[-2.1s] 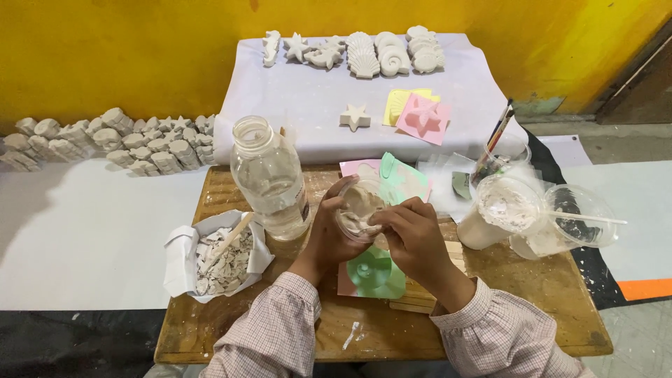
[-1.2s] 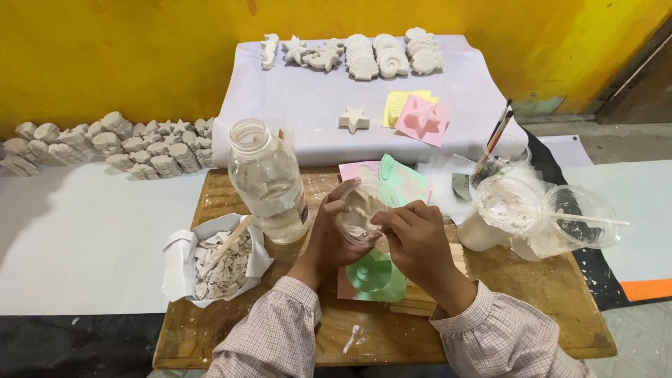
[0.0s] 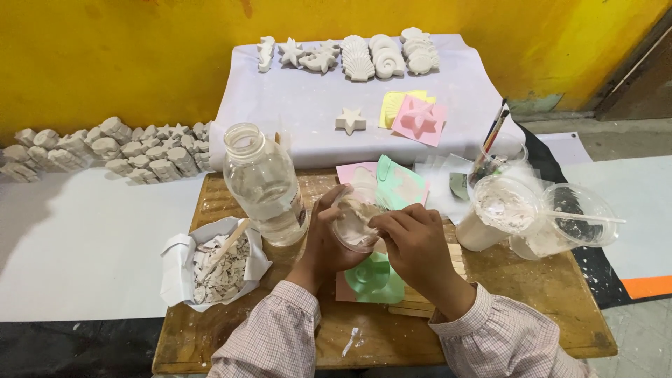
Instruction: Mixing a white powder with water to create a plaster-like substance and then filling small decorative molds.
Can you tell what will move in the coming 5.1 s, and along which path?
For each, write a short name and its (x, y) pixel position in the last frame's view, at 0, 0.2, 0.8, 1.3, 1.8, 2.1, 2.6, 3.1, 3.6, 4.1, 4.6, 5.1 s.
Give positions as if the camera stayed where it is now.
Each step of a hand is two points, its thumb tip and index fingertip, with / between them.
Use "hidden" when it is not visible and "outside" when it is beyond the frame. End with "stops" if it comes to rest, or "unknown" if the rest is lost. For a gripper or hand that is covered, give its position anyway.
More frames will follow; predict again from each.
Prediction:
white plastic spoon: (372, 223) (373, 225) (376, 232) (374, 222) (374, 236) (374, 239) (371, 219) (373, 238) (371, 222) (374, 232) (380, 216) (381, 222)
right hand: (379, 228)/(371, 226) (382, 227)/(372, 227) (382, 230)/(373, 231) (383, 226)/(374, 225) (378, 232)/(371, 231) (377, 232)/(370, 233) (379, 228)/(372, 228) (376, 233)/(370, 234) (379, 227)/(373, 226) (379, 229)/(371, 231) (405, 210)/(387, 213) (402, 225)/(391, 227)

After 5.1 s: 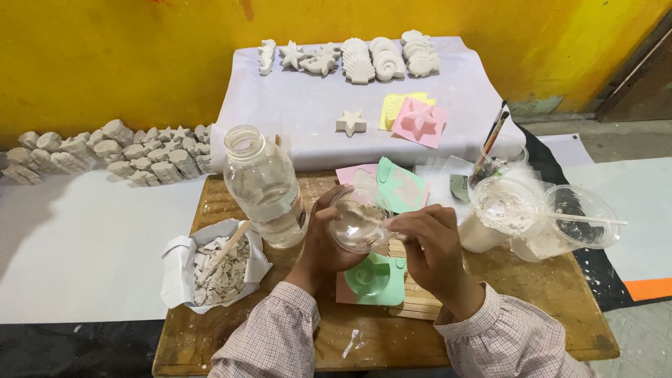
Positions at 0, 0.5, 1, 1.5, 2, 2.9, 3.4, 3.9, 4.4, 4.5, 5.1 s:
white plastic spoon: (381, 224) (375, 238) (376, 221) (386, 214) (377, 221) (375, 229) (374, 220) (371, 239) (374, 223) (376, 228) (373, 222)
right hand: (402, 226)/(391, 229) (385, 238)/(378, 239) (391, 237)/(382, 236) (419, 204)/(402, 211) (385, 221)/(382, 220) (376, 230)/(375, 230) (382, 226)/(380, 226) (376, 233)/(373, 234) (383, 225)/(381, 225) stops

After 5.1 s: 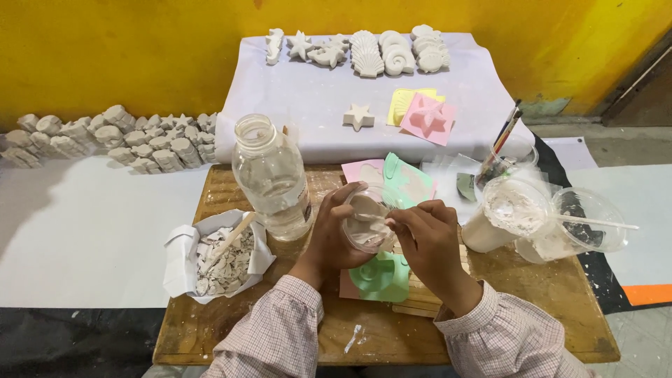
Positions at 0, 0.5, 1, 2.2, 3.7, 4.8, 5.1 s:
white plastic spoon: (381, 217) (380, 236) (383, 221) (389, 224) (379, 221) (376, 216) (381, 222)
left hand: (389, 237)/(356, 218) (388, 238)/(355, 217) (388, 236)/(355, 218) (386, 235)/(351, 215) (382, 223)/(347, 202) (387, 238)/(354, 218) (388, 244)/(358, 219)
right hand: (390, 221)/(388, 221) (385, 229)/(384, 230) (387, 224)/(387, 225) (407, 220)/(400, 222) (399, 227)/(390, 230) (389, 225)/(382, 222) (396, 218)/(384, 224)

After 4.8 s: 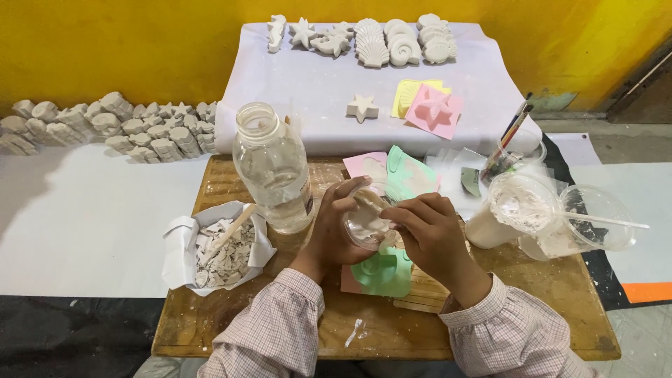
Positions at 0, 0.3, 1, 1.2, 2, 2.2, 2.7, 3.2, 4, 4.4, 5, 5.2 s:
white plastic spoon: (380, 211) (385, 217) (386, 215) (391, 215) (385, 218) (389, 217) (390, 217) (377, 229) (382, 234) (382, 224) (396, 206) (399, 207)
right hand: (392, 221)/(385, 217) (400, 214)/(387, 220) (393, 219)/(388, 220) (399, 213)/(389, 220) (390, 223)/(387, 221) (396, 217)/(387, 220) (400, 216)/(386, 217) (379, 239)/(380, 237) (390, 234)/(388, 237) (386, 230)/(384, 227) (438, 199)/(412, 204) (445, 210)/(419, 210)

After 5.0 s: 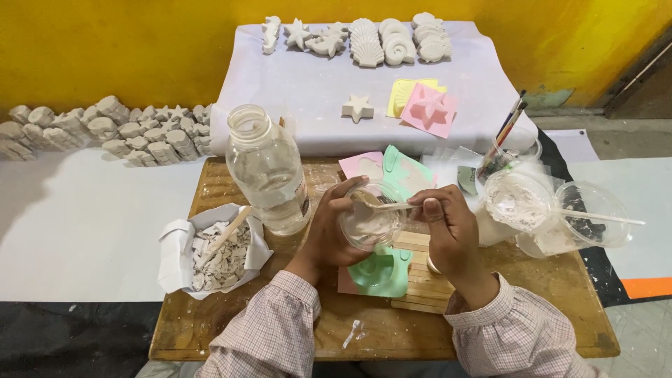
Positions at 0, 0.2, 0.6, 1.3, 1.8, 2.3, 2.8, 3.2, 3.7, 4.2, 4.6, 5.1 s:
small clear plastic mixing cup: (371, 216) (370, 217) (374, 221) (371, 221) (374, 220) (364, 215) (357, 202) (358, 203) (358, 204) (356, 204) (368, 218) (371, 216)
white plastic spoon: (391, 206) (394, 208) (382, 210) (392, 215) (390, 213) (397, 209) (406, 224) (403, 240) (391, 260) (403, 255) (399, 214) (391, 211)
left hand: (387, 240)/(355, 214) (386, 238)/(354, 215) (388, 243)/(364, 215) (387, 233)/(357, 220) (382, 230)/(366, 218) (381, 230)/(351, 203) (377, 219)/(343, 197) (377, 216)/(344, 197) (381, 218)/(344, 196) (381, 221)/(343, 193) (382, 231)/(356, 210) (377, 221)/(362, 207)
right hand: (432, 199)/(407, 204) (440, 210)/(413, 210) (394, 218)/(384, 218) (422, 222)/(405, 227) (422, 202)/(407, 206) (453, 192)/(441, 197) (461, 193)/(447, 201) (452, 203)/(433, 220) (414, 262)/(401, 263) (467, 253)/(441, 254) (426, 227)/(416, 227) (426, 206)/(411, 208)

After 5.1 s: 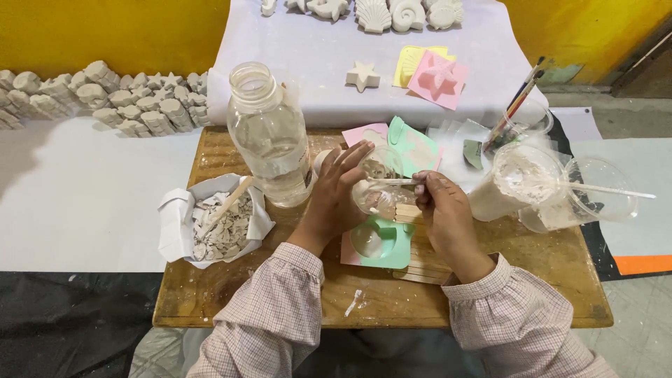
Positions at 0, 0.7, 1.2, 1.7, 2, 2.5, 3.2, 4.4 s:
small clear plastic mixing cup: (378, 185) (371, 178) (370, 172) (369, 172) (368, 172) (369, 172) (371, 179) (369, 170)
white plastic spoon: (397, 182) (402, 186) (414, 201) (406, 223) (398, 233) (398, 234) (420, 189) (403, 183)
left hand: (383, 190)/(369, 175) (382, 196)/(360, 170) (385, 192)/(358, 167) (384, 188)/(357, 165) (384, 190)/(356, 166) (384, 189)/(357, 165) (385, 194)/(361, 172) (386, 188)/(357, 162)
right hand: (433, 177)/(418, 178) (462, 170)/(447, 175) (476, 167)/(457, 180) (460, 226)/(433, 227) (422, 241)/(406, 240) (423, 251)/(403, 247) (491, 199)/(466, 200) (458, 168)/(444, 171)

